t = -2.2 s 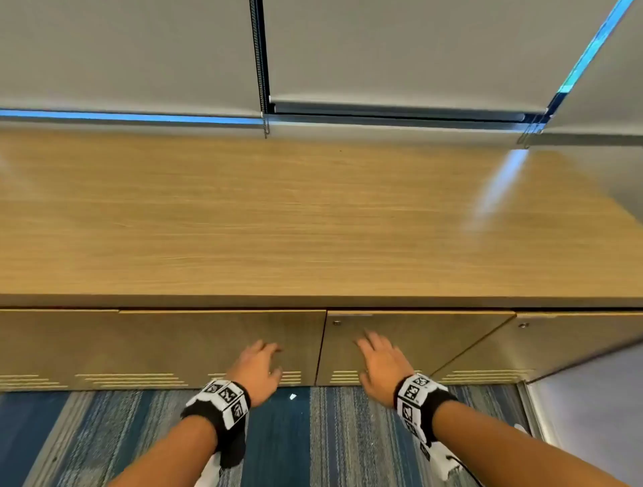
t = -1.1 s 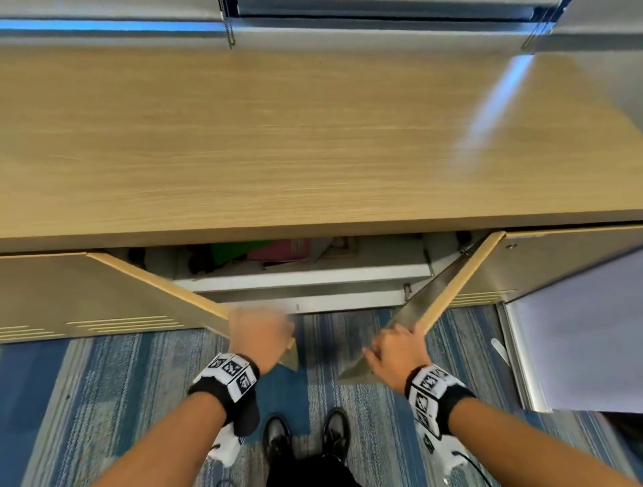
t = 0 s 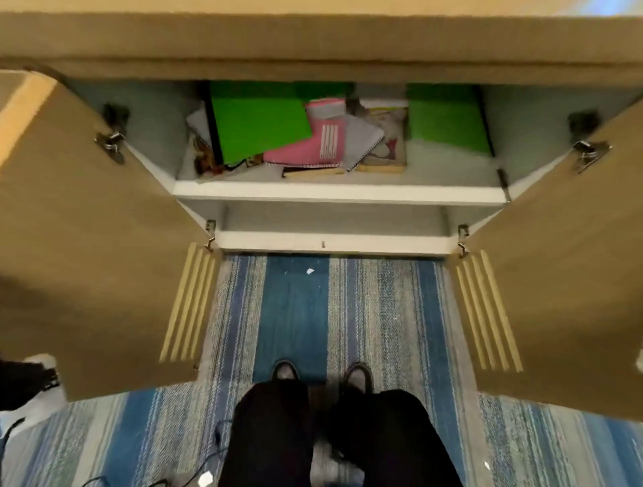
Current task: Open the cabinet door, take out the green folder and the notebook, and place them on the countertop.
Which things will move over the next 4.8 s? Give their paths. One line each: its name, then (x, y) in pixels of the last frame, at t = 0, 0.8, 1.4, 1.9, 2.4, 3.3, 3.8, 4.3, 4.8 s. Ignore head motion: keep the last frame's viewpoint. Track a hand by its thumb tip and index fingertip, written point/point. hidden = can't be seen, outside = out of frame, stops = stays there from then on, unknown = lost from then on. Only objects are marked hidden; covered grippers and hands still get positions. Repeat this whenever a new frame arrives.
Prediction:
green folder with black spine: (256, 120) (256, 120) (256, 120) (256, 120) (240, 114) (215, 162) outside hidden outside

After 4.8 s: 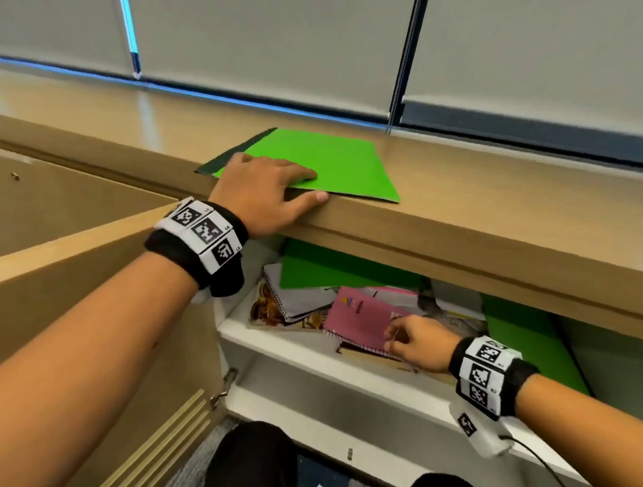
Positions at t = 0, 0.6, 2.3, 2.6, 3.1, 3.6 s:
green folder with black spine: (311, 163) (388, 183) (327, 147) stops
green folder with black spine: (342, 269) (345, 261) outside (434, 118) (387, 172) (390, 170)
left hand: (330, 188)/(316, 174) (300, 180)/(300, 183) outside (341, 107)/(345, 96) (375, 179)/(364, 172) (342, 175)/(333, 171)
right hand: (385, 341)/(385, 342) (363, 306)/(369, 276) unknown

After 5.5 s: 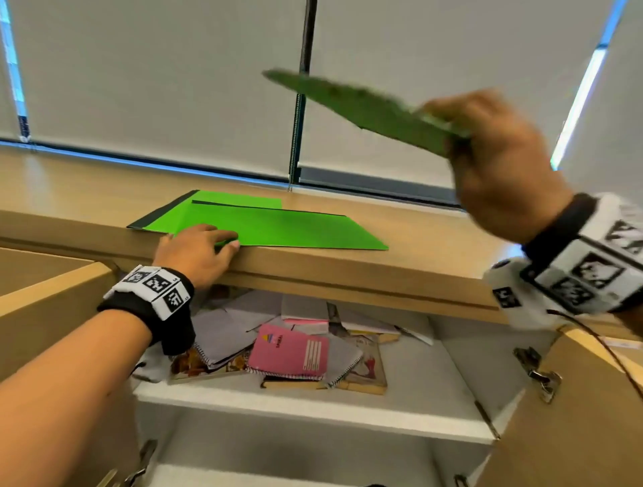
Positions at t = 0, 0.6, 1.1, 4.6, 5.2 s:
light green folder with black spine: (372, 108) (316, 229) (252, 213) (278, 227) (278, 227)
white folder: hidden hidden hidden (266, 128) (253, 212)
left hand: (238, 242)/(236, 236) (197, 229)/(173, 220) (170, 220)/(132, 215) (295, 276)/(296, 251) (287, 288)/(296, 250)
right hand: (458, 134)/(430, 107) (320, 260)/(308, 242) (246, 238)/(265, 232) (321, 105)/(303, 103) (292, 221)/(278, 218)

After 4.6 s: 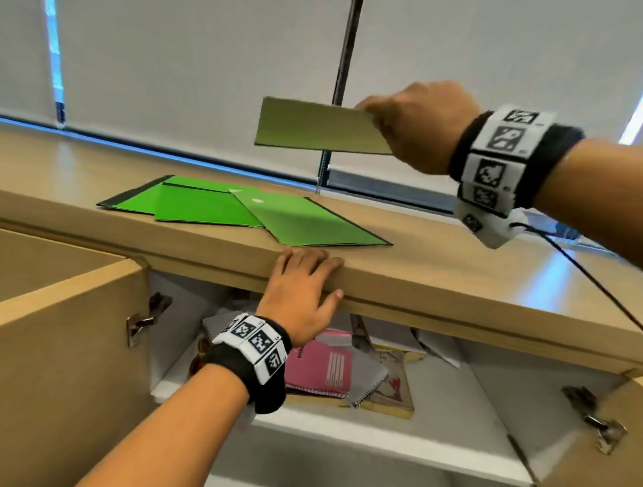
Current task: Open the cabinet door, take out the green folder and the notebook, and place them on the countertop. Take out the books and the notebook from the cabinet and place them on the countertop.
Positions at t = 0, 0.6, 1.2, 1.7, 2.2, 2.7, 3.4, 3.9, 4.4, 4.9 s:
white folder: (321, 127) (289, 214) (320, 218) stops
pink spiral notebook: (318, 367) (318, 367) (318, 367) (318, 367) (315, 361) (354, 366) (494, 213) (488, 182) (479, 257) (439, 248)
white spiral notebook: (367, 375) (367, 375) (367, 375) (367, 375) (370, 364) (393, 378) outside (599, 203) (564, 261) (588, 291)
left hand: (341, 291)/(340, 262) (330, 303)/(342, 261) (329, 400)/(335, 390) (324, 407)/(325, 385) (324, 389)/(338, 374) (360, 370)/(350, 369) (542, 161)/(564, 148) (506, 170)/(503, 164) (507, 269)/(490, 263) (483, 341)/(486, 302)
right hand: (393, 105)/(369, 101) (332, 227)/(315, 222) (388, 387)/(371, 372) (377, 403)/(368, 367) (359, 388)/(350, 372) (395, 377)/(390, 375) outside outside/(621, 157) (559, 274)/(563, 269) (493, 349)/(482, 309)

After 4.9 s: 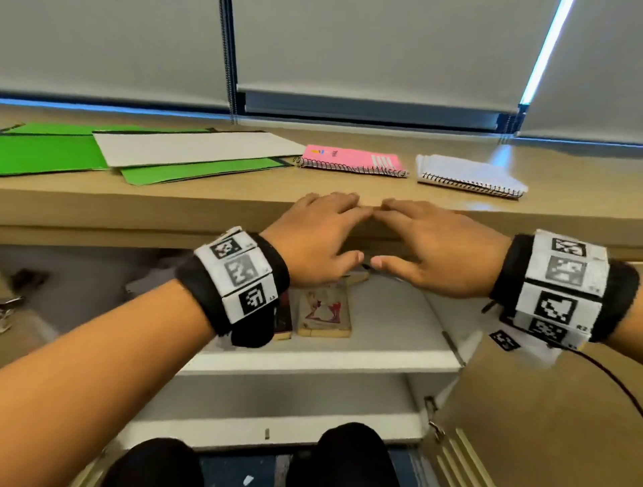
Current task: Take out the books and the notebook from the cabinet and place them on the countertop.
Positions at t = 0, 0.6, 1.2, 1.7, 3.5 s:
white spiral notebook with yellow edge: (328, 261) (328, 261) (324, 261) (317, 282) (190, 327)
left hand: (365, 254)/(374, 211) (228, 360)/(234, 340) (251, 356)/(255, 323) (266, 329)/(265, 307) (176, 333)/(179, 334)
right hand: (370, 261)/(371, 219) (317, 312)/(310, 289) (310, 285)/(310, 262) (305, 304)/(292, 279) (269, 259)/(268, 260)

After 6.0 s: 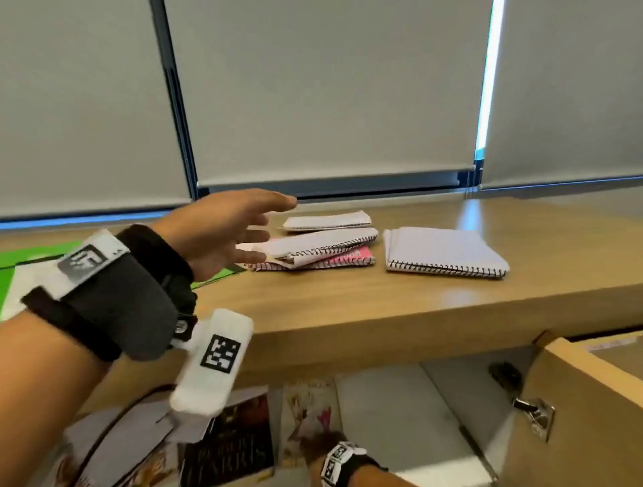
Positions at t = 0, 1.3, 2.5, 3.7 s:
cream paperback with pink illustration: (309, 417) (305, 454) outside outside
white spiral notebook: (156, 390) (156, 390) (156, 390) (153, 407)
left hand: (299, 203)/(300, 202) outside outside outside
right hand: (306, 429)/(319, 403) outside/(292, 478) (190, 432)/(186, 439) (184, 396)/(178, 399)

